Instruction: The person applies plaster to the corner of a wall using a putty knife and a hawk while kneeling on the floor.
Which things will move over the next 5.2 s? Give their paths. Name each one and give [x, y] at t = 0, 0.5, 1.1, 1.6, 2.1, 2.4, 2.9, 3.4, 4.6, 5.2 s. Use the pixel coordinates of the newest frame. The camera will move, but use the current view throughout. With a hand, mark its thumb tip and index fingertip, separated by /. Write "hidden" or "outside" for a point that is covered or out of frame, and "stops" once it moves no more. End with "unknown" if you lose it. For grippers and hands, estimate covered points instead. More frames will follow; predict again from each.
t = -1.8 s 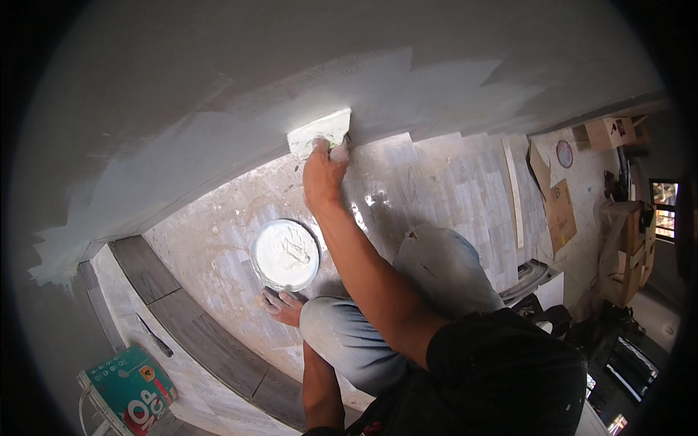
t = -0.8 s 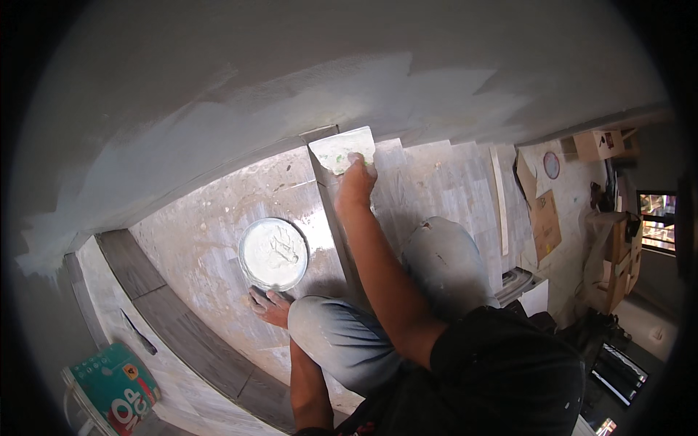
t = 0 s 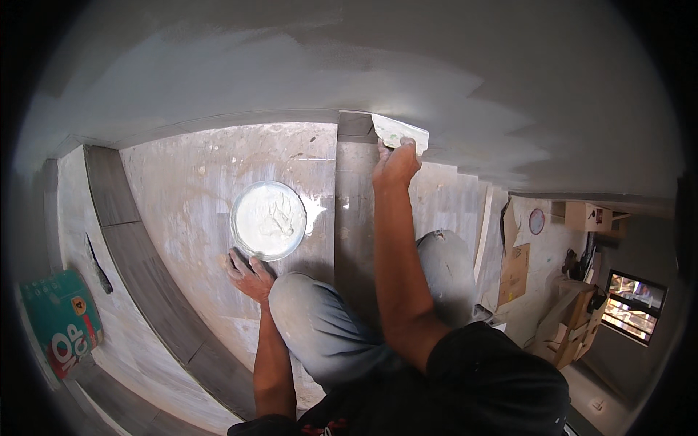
wide white plaster scraper: [400, 134] [351, 130] [337, 120] [333, 128] [336, 127] [337, 123] [340, 130] [336, 122] [346, 127] [347, 124]
right hand: [404, 138]/[406, 134] [357, 133]/[360, 130] [343, 122]/[350, 126] [341, 132]/[346, 133] [345, 132]/[351, 134] [343, 126]/[345, 125] [346, 133]/[350, 137] [345, 129]/[347, 130] [350, 135]/[358, 132] [351, 135]/[360, 128]

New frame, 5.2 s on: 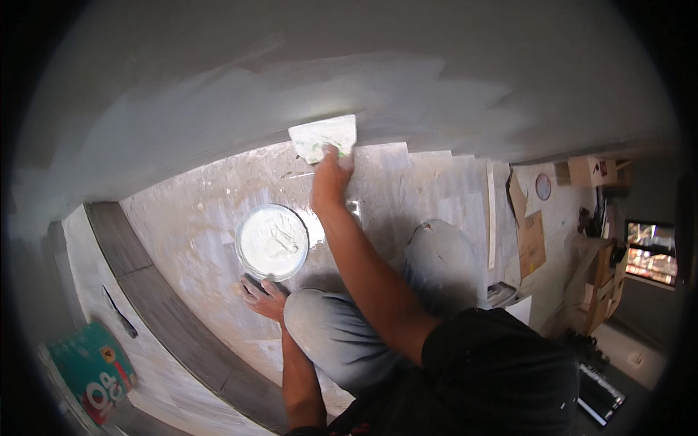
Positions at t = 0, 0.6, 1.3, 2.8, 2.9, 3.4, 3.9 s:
wide white plaster scraper: [324, 136] [399, 125] [364, 110] [341, 129] [329, 136] [323, 188] [329, 186]
left hand: [263, 280]/[242, 279] [265, 277]/[241, 277] [270, 271]/[244, 273] [270, 273]/[246, 274] [270, 275]/[247, 274] [273, 274]/[251, 273] [275, 272]/[255, 269]
right hand: [329, 146]/[338, 136] [406, 130]/[402, 114] [373, 110]/[365, 100] [361, 137]/[346, 125] [352, 147]/[335, 134] [337, 193]/[326, 179] [340, 190]/[334, 176]

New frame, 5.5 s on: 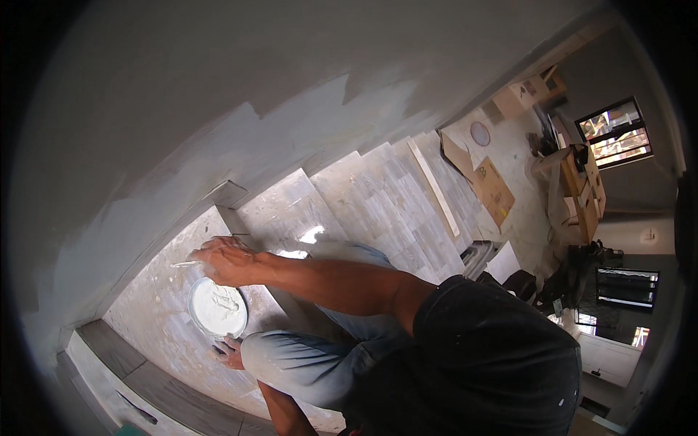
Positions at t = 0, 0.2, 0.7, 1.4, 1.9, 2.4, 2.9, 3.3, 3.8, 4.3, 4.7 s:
wide white plaster scraper: [189, 264] [185, 264] [181, 265] [189, 260] [188, 259] [188, 258] [207, 267] [189, 270] [188, 298] [138, 381] outside
round plaster-filled lid (hawk): [218, 308] [218, 308] [218, 308] [224, 312] [221, 314] [220, 313] [186, 312] [166, 327] [150, 344] [123, 425] outside
left hand: [224, 337]/[212, 345] [224, 337]/[213, 346] [217, 342]/[214, 340] [220, 340]/[226, 331] [217, 346]/[225, 335] [219, 347]/[226, 335] [204, 343]/[202, 336] [199, 348]/[195, 338] [192, 361]/[191, 350] outside/[174, 427] outside
right hand: [211, 272]/[193, 258] [211, 270]/[193, 257] [206, 272]/[189, 258] [215, 268]/[199, 255] [213, 269]/[197, 255] [214, 266]/[198, 252] [216, 273]/[206, 256] [194, 271]/[192, 257] [179, 294]/[179, 282] [121, 378]/[128, 362] outside/[107, 424]

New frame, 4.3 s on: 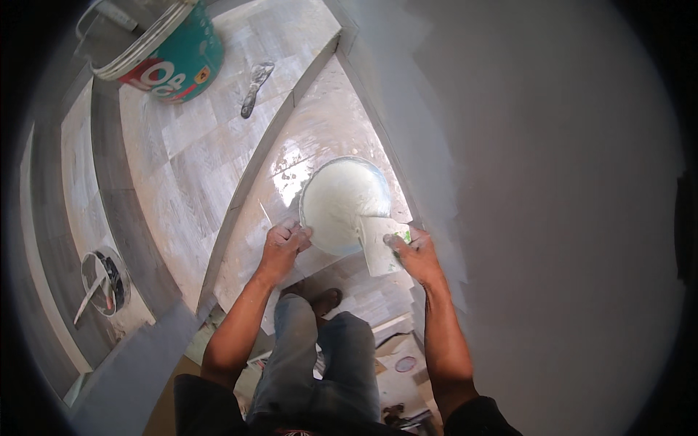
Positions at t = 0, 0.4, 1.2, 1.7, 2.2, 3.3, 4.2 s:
wide white plaster scraper: [382, 244] [357, 226] [397, 106] [351, 62] [383, 65] [390, 59] [393, 73]
round plaster-filled lid (hawk): [345, 206] [307, 185] [258, 144] [253, 179] [273, 211] [274, 200] [275, 194]
left hand: [309, 231]/[312, 221] [261, 221]/[269, 210] [228, 168]/[233, 162] [225, 213]/[231, 208] [251, 250]/[257, 241] [252, 241]/[253, 232] [253, 236]/[253, 227]
right hand: [389, 237]/[387, 229] [366, 216]/[364, 212] [410, 98]/[405, 98] [355, 52]/[352, 53] [388, 65]/[386, 63] [399, 68]/[397, 68] [407, 82]/[401, 82]

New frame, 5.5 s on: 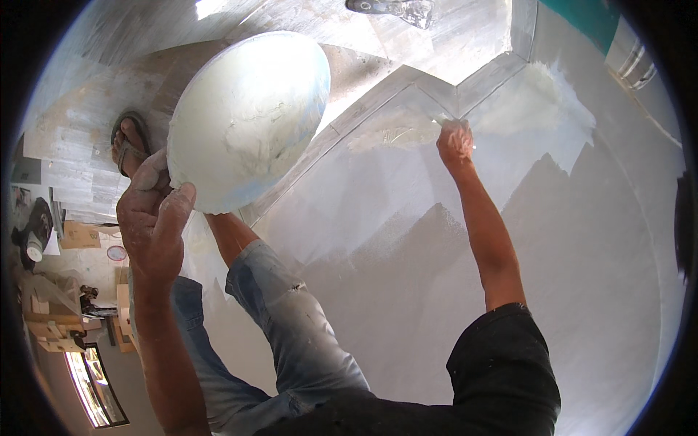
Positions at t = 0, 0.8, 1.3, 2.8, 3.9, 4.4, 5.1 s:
wide white plaster scraper: [449, 129] [399, 138] [436, 133] [375, 158] [366, 159] [364, 156] [317, 172]
left hand: [180, 189]/[182, 148] [185, 186]/[186, 144] [186, 186]/[185, 144] [186, 185]/[186, 142] [190, 180]/[191, 140] [196, 168]/[202, 138] [203, 166]/[204, 136]
right hand: [443, 132]/[444, 128] [393, 153]/[391, 147] [426, 133]/[429, 128] [363, 171]/[363, 163] [353, 171]/[355, 169] [375, 168]/[373, 157] [327, 178]/[323, 165]

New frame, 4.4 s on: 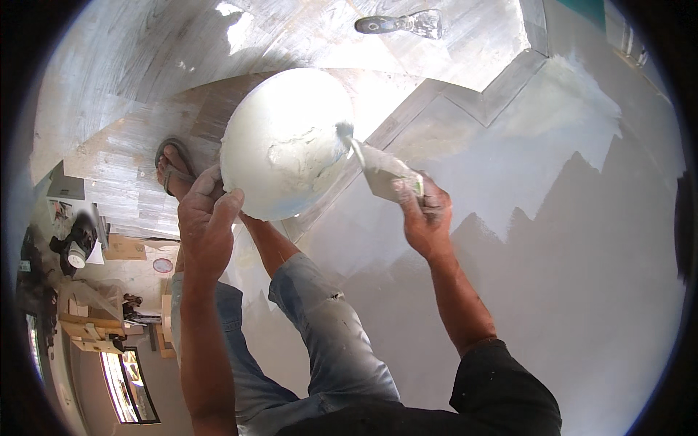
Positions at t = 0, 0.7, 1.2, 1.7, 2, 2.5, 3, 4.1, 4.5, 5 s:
wide white plaster scraper: [388, 173] [343, 191] [356, 214] [475, 161] [477, 156] [476, 148] [461, 154] [485, 144] [484, 132] [477, 140]
round plaster-filled lid (hawk): [287, 144] [282, 144] [278, 138] [279, 138] [278, 137] [268, 136] [270, 137] [278, 140] [274, 143] [271, 142]
left hand: [232, 193]/[236, 166] [237, 191]/[238, 165] [232, 189]/[232, 163] [230, 186]/[227, 162] [228, 187]/[225, 161] [218, 190]/[217, 165] [219, 187]/[215, 162] [225, 190]/[222, 162] stops
right hand: [399, 184]/[397, 173] [352, 196]/[348, 184] [371, 218]/[367, 211] [483, 167]/[479, 158] [472, 167]/[467, 156] [475, 156]/[470, 148] [466, 162]/[458, 159] [476, 150]/[475, 146] [478, 135]/[476, 133] [471, 145]/[468, 141]

